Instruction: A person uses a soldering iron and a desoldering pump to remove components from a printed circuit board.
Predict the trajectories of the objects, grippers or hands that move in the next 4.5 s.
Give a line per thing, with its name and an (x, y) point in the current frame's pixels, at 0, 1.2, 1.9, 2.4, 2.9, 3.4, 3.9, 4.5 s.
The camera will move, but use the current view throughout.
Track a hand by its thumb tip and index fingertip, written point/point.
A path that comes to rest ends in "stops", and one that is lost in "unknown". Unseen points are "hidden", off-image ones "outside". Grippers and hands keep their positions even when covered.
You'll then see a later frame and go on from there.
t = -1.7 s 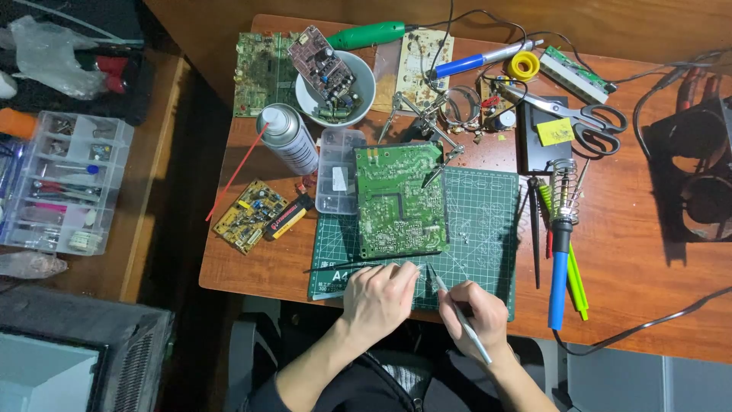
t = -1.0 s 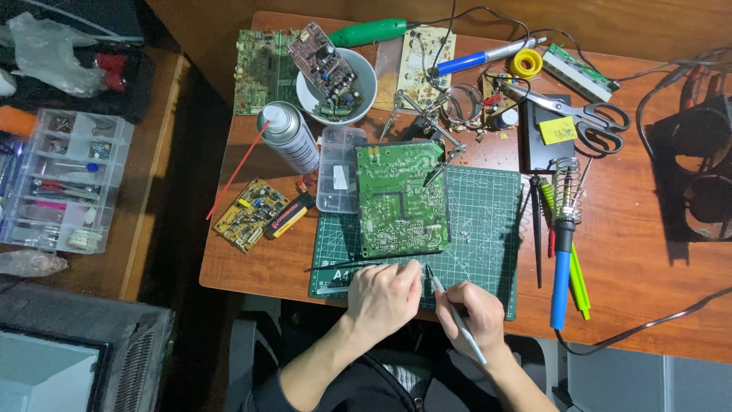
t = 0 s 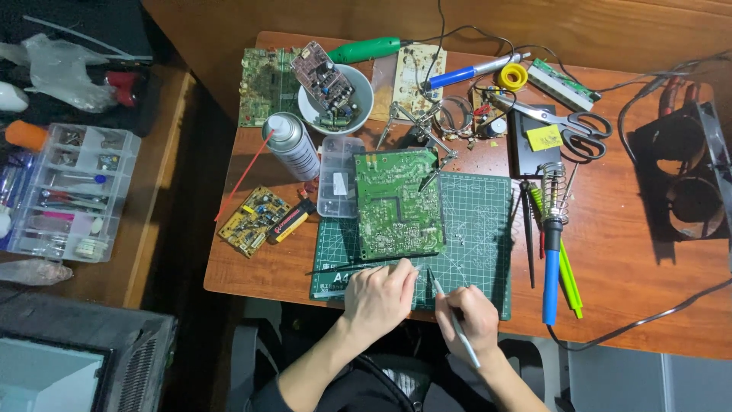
blue-handled soldering iron: (552, 247) (552, 247) (552, 247) (554, 242) (565, 319) (510, 268) (468, 286) (537, 270)
silver craft knife: (455, 322) (486, 309) (505, 278) stops
black tweezers: (372, 263) (372, 263) (372, 263) (372, 263) (372, 263) (357, 265) (395, 266) (386, 262)
long translucent white stick: (343, 292) (371, 283) (368, 280) (306, 261) (299, 269) (290, 242) stops
left hand: (413, 271)/(407, 278) (417, 273)/(415, 273) (412, 272)/(416, 264) (333, 240)/(335, 233) (325, 243)/(333, 229) (369, 270)/(357, 263) (392, 282)/(386, 275) (397, 275)/(394, 276)
right hand: (441, 295)/(453, 313) (471, 295)/(478, 290) (516, 273)/(533, 260) (539, 263)/(571, 231) (569, 323)/(555, 317) (503, 279)/(492, 252) (468, 310)/(447, 272) (565, 301)/(532, 260)

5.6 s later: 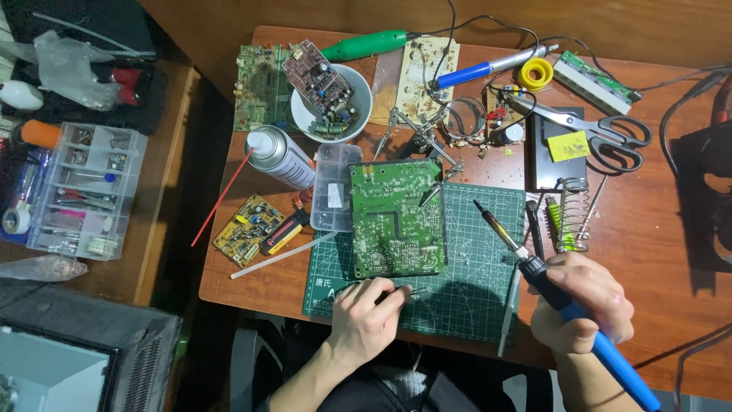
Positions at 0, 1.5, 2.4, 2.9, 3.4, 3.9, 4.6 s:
blue-handled soldering iron: (557, 298) (509, 304) (503, 305) stops
black tweezers: (387, 294) (376, 239) (372, 230) (370, 230) (367, 230) stops
left hand: (405, 290)/(405, 291) (385, 253)/(394, 250) (389, 248)/(394, 246) (392, 250)/(393, 243) stops
right hand: (588, 327)/(558, 276) (487, 280)/(498, 296) (477, 280)/(492, 298) (472, 280)/(484, 298) (471, 277)/(481, 294) (469, 282)/(483, 297) (476, 281)/(488, 298)

